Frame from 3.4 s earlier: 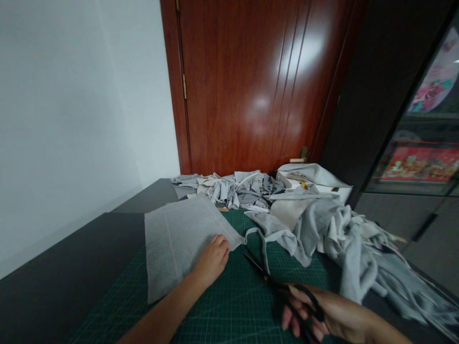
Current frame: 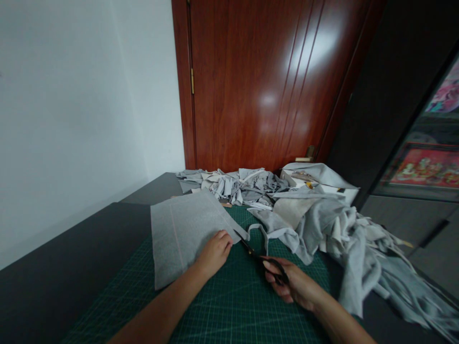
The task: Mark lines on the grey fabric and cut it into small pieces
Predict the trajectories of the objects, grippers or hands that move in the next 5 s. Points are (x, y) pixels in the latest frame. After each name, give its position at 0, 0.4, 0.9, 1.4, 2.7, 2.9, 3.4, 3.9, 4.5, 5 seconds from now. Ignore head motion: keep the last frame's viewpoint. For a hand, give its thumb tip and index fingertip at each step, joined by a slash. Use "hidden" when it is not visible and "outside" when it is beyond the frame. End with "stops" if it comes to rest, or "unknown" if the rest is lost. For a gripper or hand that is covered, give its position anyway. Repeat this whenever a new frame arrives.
black scissors: (261, 260) (261, 261) (263, 263) (266, 267) (256, 250) (256, 250) (256, 249) (256, 252) (257, 253) (267, 267)
grey fabric piece with marked lines: (189, 233) (189, 233) (189, 233) (191, 233) (192, 235) (192, 235) (192, 235) (192, 235) (192, 235) (199, 240)
left hand: (229, 244)/(233, 248) (229, 244)/(233, 248) (228, 244)/(231, 248) (230, 246)/(233, 251) (230, 246)/(234, 251) (230, 246)/(234, 251) (230, 246)/(234, 252) (230, 247)/(234, 252) (230, 247)/(234, 252) (237, 256)/(241, 262)
right hand: (264, 261)/(261, 265) (263, 263)/(258, 260) (267, 267)/(259, 262) (274, 262)/(277, 282) (255, 247)/(262, 259) (255, 248)/(261, 258) (256, 250)/(259, 258) (255, 253)/(256, 258) (256, 254)/(252, 253) (273, 261)/(275, 281)

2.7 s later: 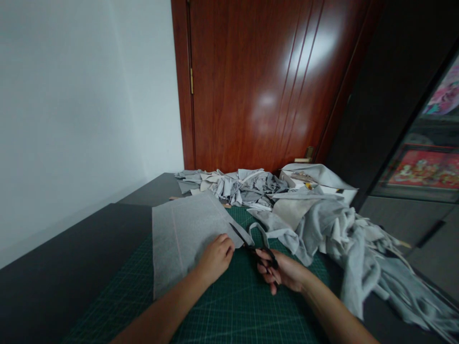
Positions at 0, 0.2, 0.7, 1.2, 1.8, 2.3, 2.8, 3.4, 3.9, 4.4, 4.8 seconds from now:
black scissors: (257, 251) (257, 251) (256, 251) (256, 253) (257, 255) (267, 269) (265, 262) stops
grey fabric piece with marked lines: (191, 237) (191, 237) (191, 236) (191, 237) (191, 237) (198, 242) (204, 244) stops
left hand: (230, 248)/(234, 253) (230, 248)/(234, 253) (230, 248)/(234, 254) (230, 248)/(234, 253) (230, 249)/(234, 254) (237, 258)/(241, 264) (244, 264)/(248, 270) stops
right hand: (255, 249)/(262, 261) (256, 250)/(261, 260) (256, 252)/(259, 260) (256, 255)/(256, 260) (256, 256)/(252, 255) (274, 263)/(276, 283) (268, 255)/(271, 273) (262, 255)/(266, 268) (262, 258)/(264, 268) (261, 259)/(265, 269) (261, 262)/(257, 259)

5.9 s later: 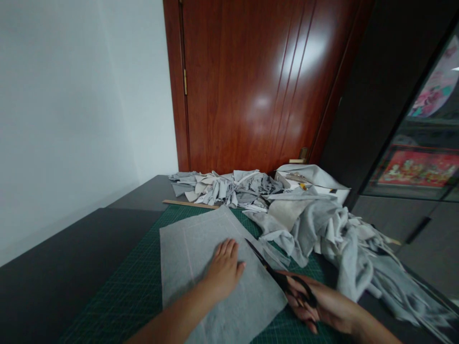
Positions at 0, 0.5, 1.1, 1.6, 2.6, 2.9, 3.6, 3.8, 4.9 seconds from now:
black scissors: (278, 277) (275, 272) (273, 272) (274, 273) (275, 274) (270, 267) (266, 263) (266, 263) (262, 258)
right hand: (286, 276)/(273, 275) (278, 271)/(267, 270) (277, 275)/(268, 270) (276, 277)/(268, 273) (278, 277)/(268, 269) (274, 267)/(263, 264) (269, 261)/(260, 259) (269, 262)/(260, 259) (263, 254)/(265, 267)

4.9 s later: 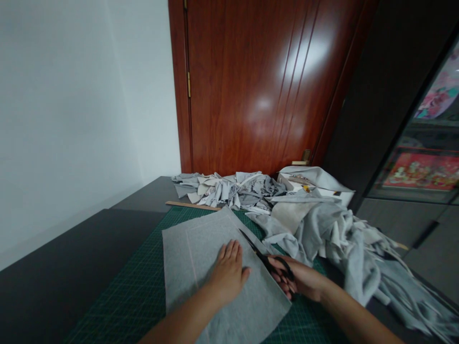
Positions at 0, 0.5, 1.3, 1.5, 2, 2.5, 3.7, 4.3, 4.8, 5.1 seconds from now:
black scissors: (267, 261) (266, 259) (266, 260) (266, 261) (266, 262) (270, 264) (259, 249) (259, 249) (260, 250) (261, 253)
right hand: (268, 257)/(269, 271) (266, 259)/(273, 274) (266, 261)/(273, 274) (265, 264)/(271, 274) (264, 265)/(269, 274) (271, 260)/(277, 281) (259, 247)/(265, 258) (259, 249)/(265, 258) (258, 252)/(258, 257) (262, 252)/(263, 258)

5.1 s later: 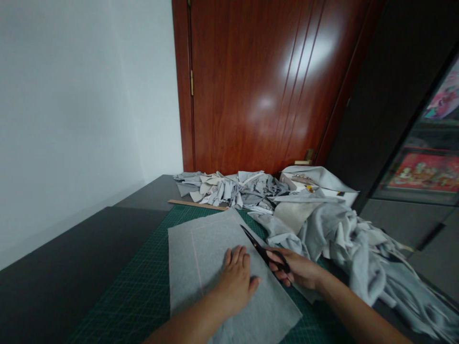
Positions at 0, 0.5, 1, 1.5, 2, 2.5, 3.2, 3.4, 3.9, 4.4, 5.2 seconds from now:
black scissors: (265, 252) (262, 246) (254, 239) (255, 240) (253, 238) stops
right hand: (266, 252)/(266, 257) (261, 242)/(267, 256) (252, 234)/(259, 246) (251, 236)/(258, 247) (249, 235)/(256, 243) (249, 237)/(256, 245) (248, 238)/(255, 245) (247, 239)/(254, 244) (248, 239)/(255, 244) (247, 234)/(254, 243) (245, 233)/(252, 238)

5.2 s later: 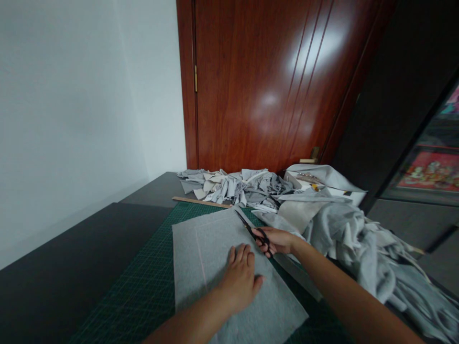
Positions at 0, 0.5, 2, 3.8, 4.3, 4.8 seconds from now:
black scissors: (255, 235) (250, 226) (286, 233) (273, 239) (278, 240) (289, 238)
grey fabric piece with marked lines: (228, 273) (229, 275) (228, 272) (185, 249) (191, 246) (195, 244)
narrow grey fabric strip: (293, 269) (293, 269) (334, 288) (333, 303) stops
left hand: (265, 277)/(256, 257) (265, 278)/(256, 257) (218, 261)/(230, 258) (231, 224)/(235, 224) (251, 243)/(247, 227) (236, 247)/(242, 242)
right hand: (250, 231)/(256, 236) (245, 225)/(251, 230) (281, 239)/(279, 234) (273, 238)/(267, 234) (279, 237)/(270, 239) (300, 237)/(290, 250)

